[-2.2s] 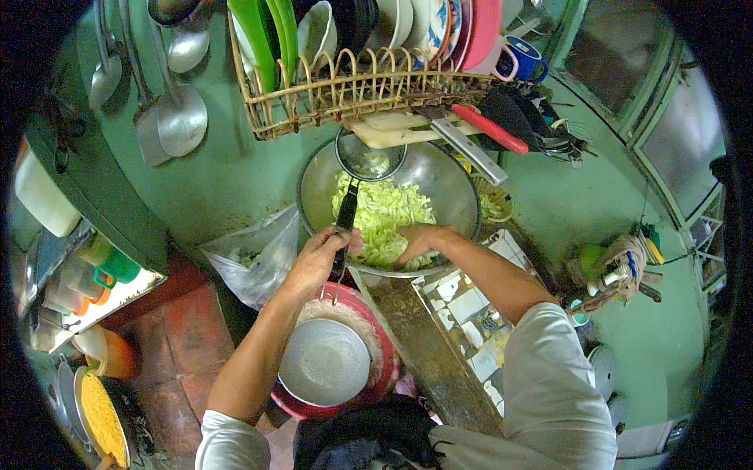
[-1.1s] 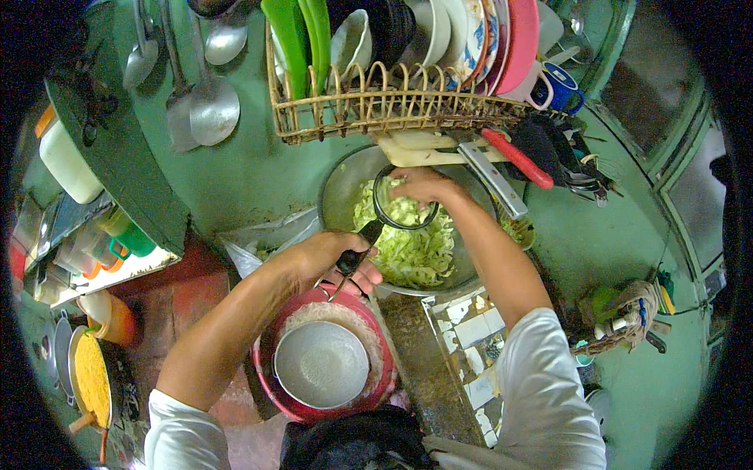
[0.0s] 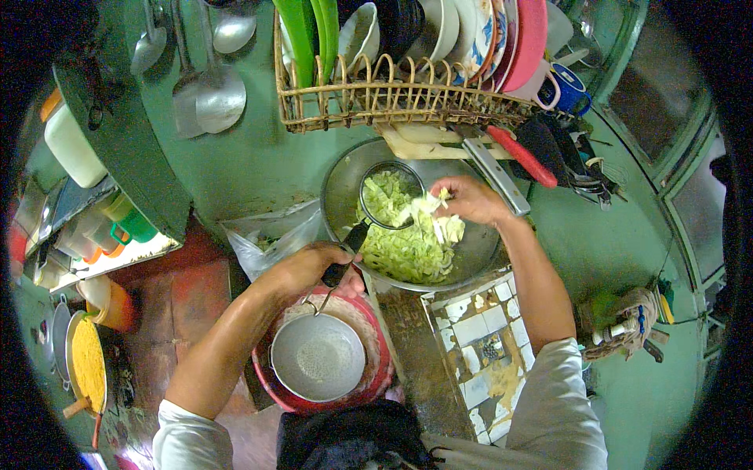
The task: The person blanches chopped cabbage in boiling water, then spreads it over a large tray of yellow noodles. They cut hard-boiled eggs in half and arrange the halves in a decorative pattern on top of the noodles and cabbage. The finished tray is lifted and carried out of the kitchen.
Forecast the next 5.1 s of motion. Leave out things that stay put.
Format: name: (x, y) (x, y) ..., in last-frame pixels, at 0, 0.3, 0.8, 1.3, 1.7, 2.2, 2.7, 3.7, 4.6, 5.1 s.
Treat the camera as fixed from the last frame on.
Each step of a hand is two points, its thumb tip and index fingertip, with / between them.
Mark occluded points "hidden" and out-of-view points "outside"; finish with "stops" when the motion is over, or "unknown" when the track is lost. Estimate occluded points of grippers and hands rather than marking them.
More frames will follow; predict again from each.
small mesh strainer with black handle: (386, 204) (387, 213) (313, 303) (155, 467) outside hidden hidden (77, 337) (80, 347) (73, 356)
portion of chopped cabbage: (398, 202) (390, 205) (339, 256) (149, 463) outside hidden hidden (76, 333) (78, 344) (72, 355)
left hand: (349, 253)/(361, 263) (353, 258)/(367, 266) (312, 353)/(337, 353) outside outside unknown
right hand: (435, 218)/(434, 204) (395, 185)/(387, 172) (385, 207)/(376, 211) (145, 425)/(139, 419) outside unknown

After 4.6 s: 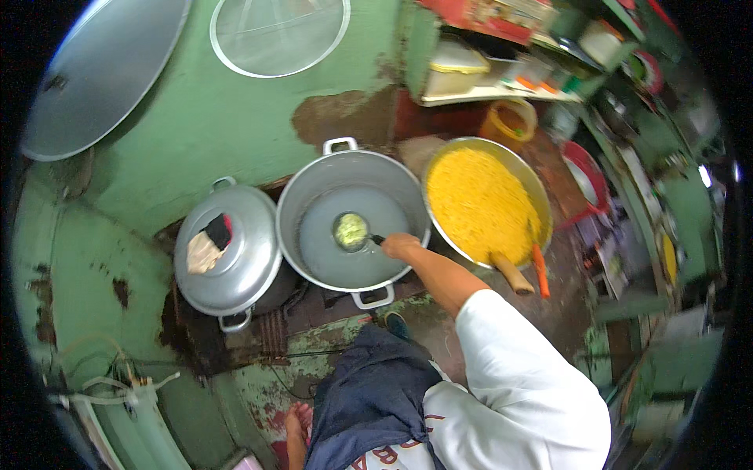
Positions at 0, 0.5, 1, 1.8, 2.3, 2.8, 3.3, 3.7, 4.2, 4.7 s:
small mesh strainer with black handle: (356, 234) (366, 244) (367, 245) (358, 233) (353, 223) (351, 229) stops
portion of chopped cabbage: (351, 230) (359, 245) (364, 243) (356, 229) (351, 222) (348, 227) (350, 233) (356, 229) (355, 223) (349, 228)
left hand: (293, 403)/(299, 400) (279, 381)/(286, 380) (302, 381)/(306, 379) (318, 389)/(324, 395) (309, 384)/(315, 384) (326, 392)/(328, 390) stops
right hand: (388, 247)/(392, 250) (404, 257)/(414, 258) (396, 252)/(402, 248) (371, 258)/(370, 261) (373, 253)/(373, 258) (372, 254)/(373, 260) (376, 258)/(376, 262) (378, 253)/(379, 258) (372, 254)/(371, 258) (390, 250)/(395, 257)

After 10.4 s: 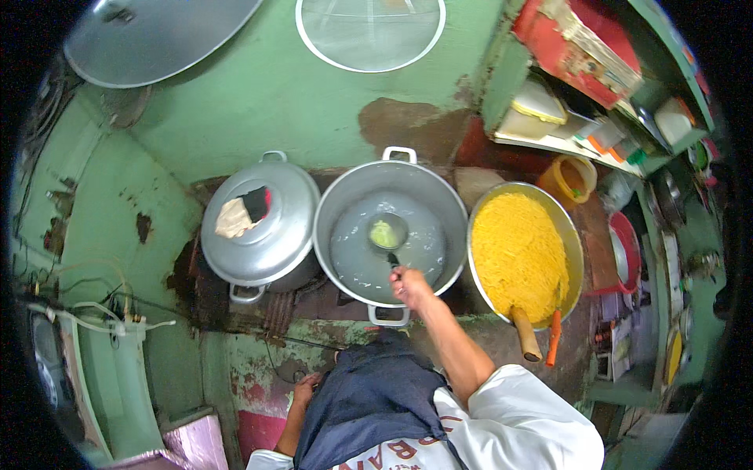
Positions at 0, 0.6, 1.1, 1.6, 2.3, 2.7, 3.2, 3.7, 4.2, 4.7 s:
small mesh strainer with black handle: (389, 239) (392, 239) (389, 240) (393, 236) (384, 242) (381, 242) (388, 240) (409, 239) (368, 259) (399, 236)
portion of chopped cabbage: (382, 235) (388, 232) (387, 237) (391, 233) (381, 238) (377, 236) (384, 237) (405, 236) (369, 259) (397, 235)
left hand: (317, 379)/(320, 375) (314, 382)/(316, 380) (302, 374)/(313, 382) (310, 386)/(312, 387) (311, 393)/(314, 391) (313, 385)/(313, 382) (316, 382)/(317, 379) (315, 390)/(317, 386) (317, 389)/(319, 388) (307, 373)/(316, 374)
right hand: (394, 270)/(393, 271) (396, 271)/(395, 277) (398, 274)/(398, 280) (400, 268)/(399, 272) (391, 276)/(390, 281) (391, 274)/(389, 279) (399, 270)/(397, 274) (439, 250)/(443, 252) (388, 285)/(391, 291) (419, 259)/(421, 267)

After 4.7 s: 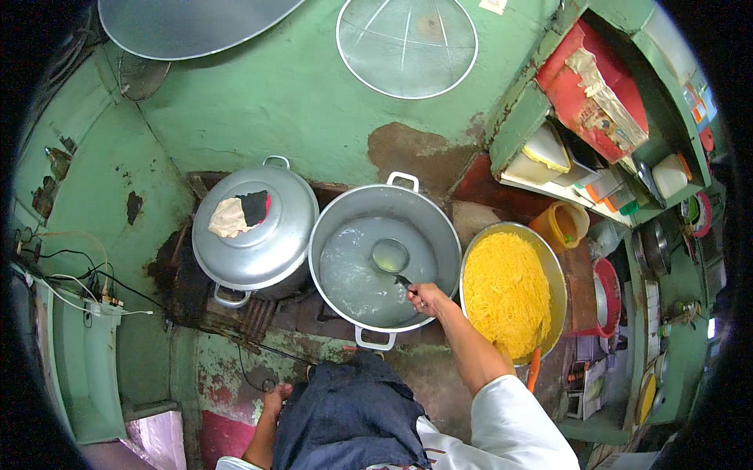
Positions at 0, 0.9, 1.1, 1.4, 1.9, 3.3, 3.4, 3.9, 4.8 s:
small mesh strainer with black handle: (392, 261) (360, 273) (366, 268) (383, 260) (364, 265) (396, 290) (396, 290) (393, 288) (388, 269)
portion of chopped cabbage: (389, 260) (359, 274) (366, 267) (381, 262) (369, 260) (392, 286) (393, 284) (391, 288) (384, 264)
left hand: (281, 384)/(289, 386) (287, 401)/(290, 399) (289, 392)/(291, 393) (287, 396)/(291, 395) (292, 403)/(292, 400) (289, 374)/(295, 377) (291, 373)/(296, 376) (303, 384)/(308, 385) (303, 397)/(308, 404)
right hand: (408, 286)/(409, 294) (373, 296)/(373, 300) (383, 293)/(384, 298) (397, 289)/(399, 297) (378, 296)/(378, 301) (413, 330)/(411, 337) (412, 331)/(410, 338) (402, 315)/(401, 319) (396, 302)/(395, 306)

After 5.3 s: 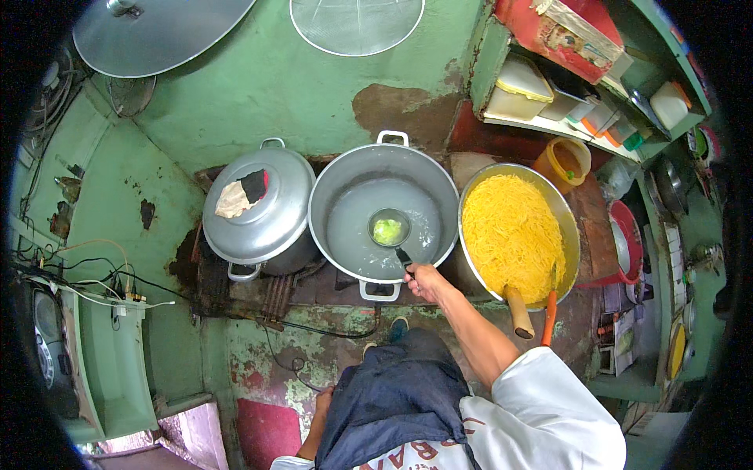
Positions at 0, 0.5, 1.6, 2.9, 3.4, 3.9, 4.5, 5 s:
small mesh strainer with black handle: (392, 235) (399, 238) (396, 239) (384, 185) (386, 131) (381, 219) (650, 221) (700, 292)
portion of chopped cabbage: (387, 231) (395, 228) (390, 226) (377, 166) (383, 104) (380, 216) (652, 218) (701, 292)
left hand: (336, 388)/(337, 388) (321, 372)/(325, 373) (323, 380)/(330, 379) (324, 372)/(325, 371) (329, 371)/(330, 373) (352, 349)/(357, 353) (495, 312)/(492, 316) (562, 303)/(558, 308)
right hand: (407, 267)/(406, 273) (410, 294)/(408, 296) (411, 296)/(406, 300) (395, 263)/(394, 266) (405, 243)/(407, 247) (379, 273)/(378, 288) (629, 271)/(628, 275) (687, 309)/(687, 310)

